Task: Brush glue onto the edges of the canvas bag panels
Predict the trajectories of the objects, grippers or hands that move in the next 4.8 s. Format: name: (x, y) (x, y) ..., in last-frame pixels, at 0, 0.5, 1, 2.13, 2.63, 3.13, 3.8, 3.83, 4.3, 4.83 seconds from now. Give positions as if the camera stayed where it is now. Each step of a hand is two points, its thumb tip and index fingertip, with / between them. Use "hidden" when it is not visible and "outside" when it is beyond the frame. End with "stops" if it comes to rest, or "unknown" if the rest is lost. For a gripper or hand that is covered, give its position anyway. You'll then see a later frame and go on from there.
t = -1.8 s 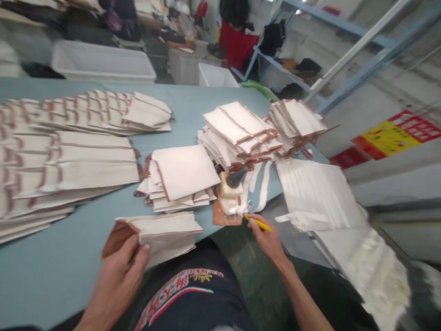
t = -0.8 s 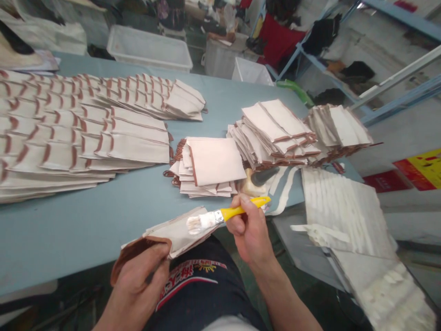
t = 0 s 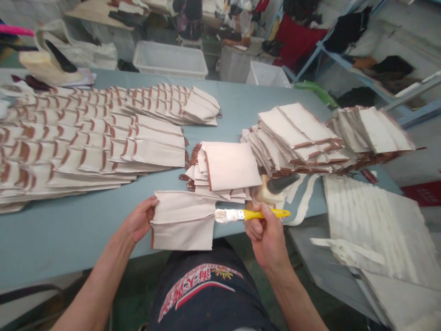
yellow-handled glue brush: (252, 214) (244, 206) (232, 207) (227, 201) (232, 175) (212, 211) (224, 215) (223, 215) (205, 231) (205, 232)
brown-trimmed canvas bag panel: (183, 221) (182, 221) (192, 241) (195, 243) (185, 224) (184, 231) (157, 209) (156, 209) (179, 217) (177, 216)
left hand: (161, 192)/(163, 193) (174, 221)/(174, 223) (205, 273)/(230, 262) (200, 271)/(222, 269) (157, 226)/(173, 224) (163, 207)/(183, 210) (162, 229)/(160, 234) (160, 230)/(163, 231) (165, 242)/(175, 249) (168, 241)/(181, 251)
right hand: (261, 200)/(253, 211) (256, 192)/(250, 205) (238, 204)/(231, 208) (227, 197)/(219, 200) (238, 170)/(225, 173) (209, 217)/(200, 209) (236, 207)/(219, 214) (235, 208)/(218, 215) (219, 211)/(205, 227) (219, 214)/(209, 232)

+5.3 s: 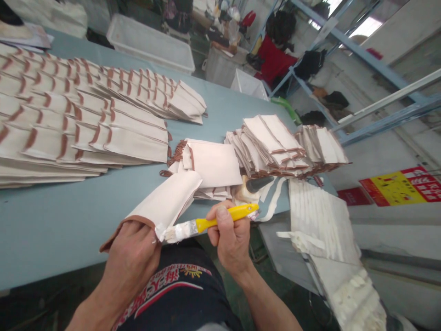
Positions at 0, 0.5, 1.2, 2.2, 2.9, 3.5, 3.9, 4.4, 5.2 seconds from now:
yellow-handled glue brush: (210, 222) (214, 220) (216, 214) (216, 195) (207, 225) (219, 237) (216, 218) (217, 177) (224, 146)
brown-trimmed canvas bag panel: (158, 210) (158, 210) (173, 210) (179, 227) (175, 232) (177, 226) (174, 219) (179, 223) (188, 198)
left hand: (153, 235)/(164, 240) (157, 235)/(168, 236) (164, 225)/(172, 224) (168, 241)/(179, 210) (164, 239)/(179, 199) (164, 233)/(174, 191) (154, 235)/(163, 187) (161, 245)/(172, 190) (164, 228)/(173, 225)
right hand: (220, 201)/(207, 221) (211, 207)/(198, 222) (228, 192)/(213, 211) (232, 190)/(208, 199) (211, 233)/(193, 228) (214, 261)/(189, 247) (209, 234)/(197, 225) (214, 184)/(199, 176) (233, 134)/(217, 145)

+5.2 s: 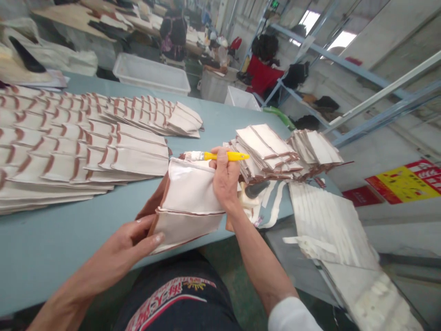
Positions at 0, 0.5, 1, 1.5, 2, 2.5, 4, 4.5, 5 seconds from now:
yellow-handled glue brush: (216, 156) (220, 205) (210, 229) (213, 214) (213, 205) (211, 195) (235, 171) (224, 191) (205, 227)
brown-trimmed canvas bag panel: (187, 204) (173, 238) (160, 226) (162, 224) (165, 216) (183, 222) (193, 209) (165, 230) (166, 219)
left hand: (167, 232)/(176, 231) (165, 243)/(171, 248) (160, 241)/(164, 254) (159, 237)/(168, 242) (167, 229)/(173, 232) (180, 216)/(176, 215) (173, 230)/(178, 232) (157, 238)/(155, 253) (163, 238)/(158, 256)
right hand: (222, 146)/(210, 156) (227, 191)/(210, 203) (218, 212)/(206, 233) (219, 198)/(209, 219) (216, 193)/(206, 209) (219, 182)/(204, 197) (235, 166)/(223, 170) (226, 182)/(210, 192) (200, 227)/(185, 234)

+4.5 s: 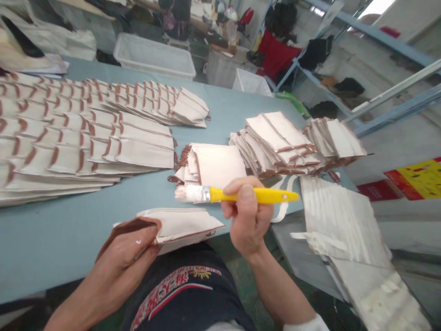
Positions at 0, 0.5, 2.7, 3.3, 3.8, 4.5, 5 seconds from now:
yellow-handled glue brush: (234, 194) (212, 234) (228, 166) (231, 221) (210, 271) (224, 254) (220, 257)
brown-trimmed canvas bag panel: (169, 230) (169, 218) (187, 211) (171, 236) (164, 226) (182, 228) (184, 236)
left hand: (160, 238)/(158, 254) (166, 239)/(161, 257) (154, 218)/(164, 206) (158, 240)/(159, 254) (154, 245)/(156, 264) (180, 238)/(184, 233) (176, 243)/(173, 230)
right hand: (237, 184)/(218, 193) (207, 235)/(190, 240) (225, 161)/(214, 163) (231, 216)/(210, 220) (179, 281)/(172, 273) (212, 274)/(196, 263) (207, 281)/(192, 262)

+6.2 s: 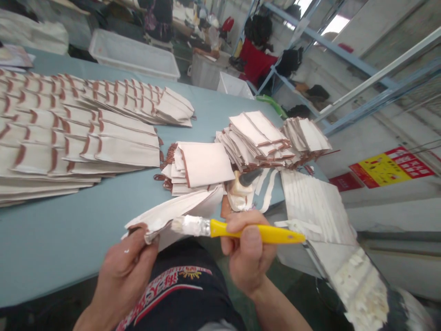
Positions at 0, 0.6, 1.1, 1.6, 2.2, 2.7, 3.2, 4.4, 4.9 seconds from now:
yellow-handled glue brush: (236, 231) (216, 263) (220, 250) (231, 238) (184, 197) (185, 184) (184, 180) (241, 163) (213, 173)
brown-trimmed canvas bag panel: (175, 215) (153, 216) (154, 214) (162, 216) (167, 237) (160, 232) (160, 227) (191, 219) (186, 210)
left hand: (155, 236)/(158, 250) (150, 244)/(159, 255) (150, 240)/(162, 251) (155, 244)/(169, 251) (169, 254)/(186, 267) (168, 256)/(182, 265) (170, 255)/(183, 269) (187, 268)/(204, 260) (164, 253)/(172, 217)
right hand: (247, 216)/(224, 227) (203, 257)/(186, 263) (207, 242)/(194, 246) (234, 215)/(215, 231) (159, 205)/(171, 221) (178, 171)/(177, 195) (172, 176)/(167, 185) (270, 163)/(244, 168) unknown

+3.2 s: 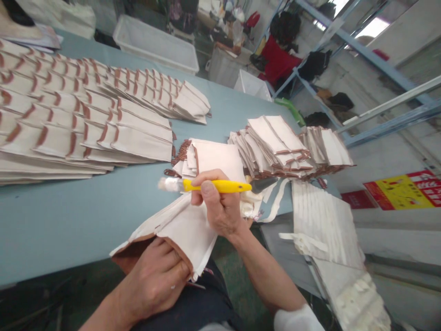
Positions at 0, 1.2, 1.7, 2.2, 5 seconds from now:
yellow-handled glue brush: (205, 186) (273, 177) (240, 184) (209, 190) outside
brown-trimmed canvas bag panel: (174, 233) (208, 229) (199, 214) (148, 216) hidden
left hand: (179, 260)/(191, 278) (196, 278)/(214, 273) (175, 261)/(183, 219) unknown
right hand: (195, 182)/(185, 189) (312, 184)/(276, 183) unknown

